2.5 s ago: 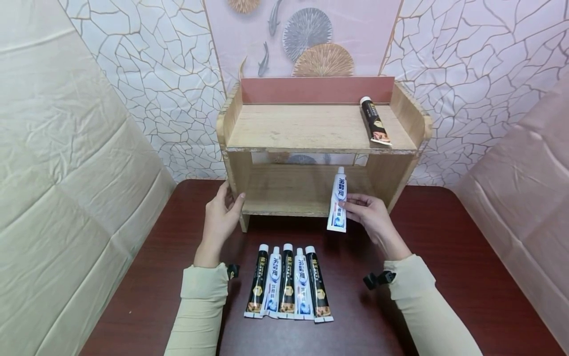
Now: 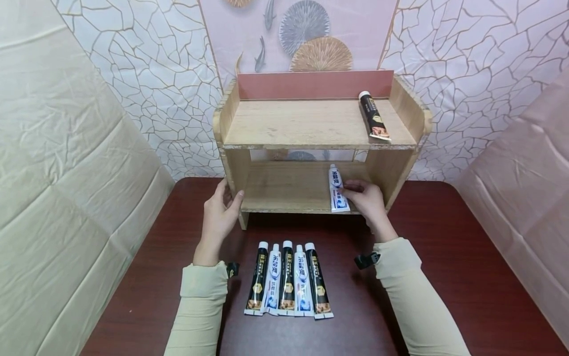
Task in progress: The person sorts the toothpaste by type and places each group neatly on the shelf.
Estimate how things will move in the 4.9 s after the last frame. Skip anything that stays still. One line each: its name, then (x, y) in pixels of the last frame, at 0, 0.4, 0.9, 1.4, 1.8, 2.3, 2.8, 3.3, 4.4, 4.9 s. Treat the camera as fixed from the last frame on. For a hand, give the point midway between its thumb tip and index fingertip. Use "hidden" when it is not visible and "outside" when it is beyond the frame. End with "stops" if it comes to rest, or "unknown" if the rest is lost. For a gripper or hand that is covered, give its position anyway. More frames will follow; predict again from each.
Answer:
right hand: (347, 187) (347, 187) (348, 187) (348, 187) (349, 187) (350, 186) (352, 191) (352, 192) (352, 197) (353, 199)

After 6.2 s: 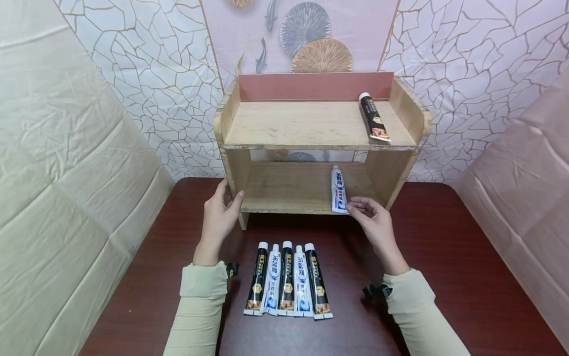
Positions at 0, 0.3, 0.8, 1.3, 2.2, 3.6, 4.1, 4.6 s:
right hand: (354, 202) (355, 205) (353, 210) (351, 218) (342, 237) (330, 249) (325, 257) (323, 260)

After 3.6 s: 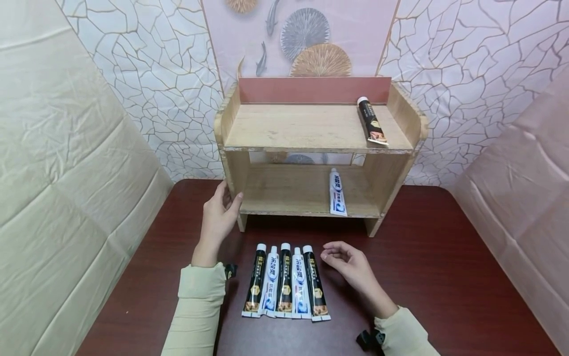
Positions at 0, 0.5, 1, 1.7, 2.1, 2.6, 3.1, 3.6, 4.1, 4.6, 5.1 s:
black and gold toothpaste tube: (315, 283) (315, 283) (315, 283) (315, 283) (315, 283) (315, 283) (314, 283) (314, 282) (316, 282) (319, 280) (323, 274)
right hand: (328, 251) (323, 259) (321, 262) (319, 268) (319, 272) (319, 273) (317, 273) (317, 273) (319, 275) (321, 274) (324, 268)

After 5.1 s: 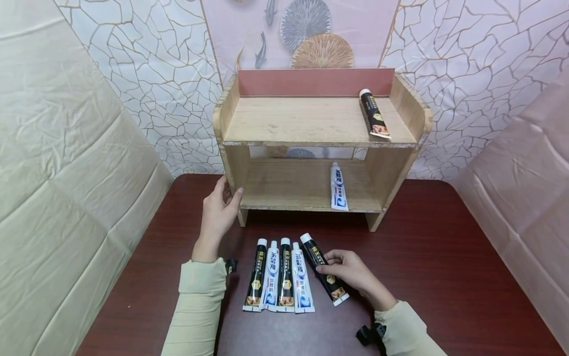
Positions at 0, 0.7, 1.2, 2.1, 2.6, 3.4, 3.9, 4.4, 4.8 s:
black and gold toothpaste tube: (324, 270) (320, 266) (319, 266) (318, 262) (318, 263) (317, 257) (319, 247) (321, 237) (322, 228)
right hand: (325, 264) (324, 260) (323, 260) (323, 257) (323, 258) (323, 253) (326, 244) (328, 235) (330, 227)

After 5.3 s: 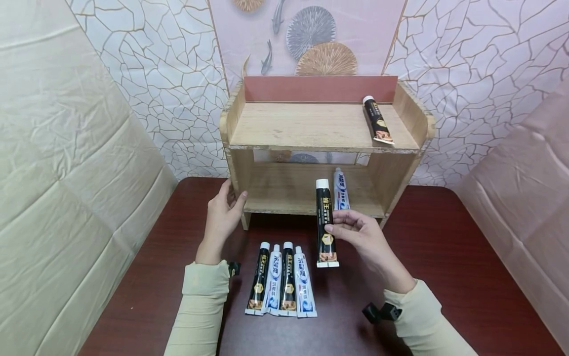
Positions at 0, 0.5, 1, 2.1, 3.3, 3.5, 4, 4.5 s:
black and gold toothpaste tube: (325, 223) (327, 214) (328, 199) (329, 160) (326, 130) stops
right hand: (334, 222) (336, 213) (336, 198) (337, 159) (334, 122) (335, 122) (331, 124) (328, 138)

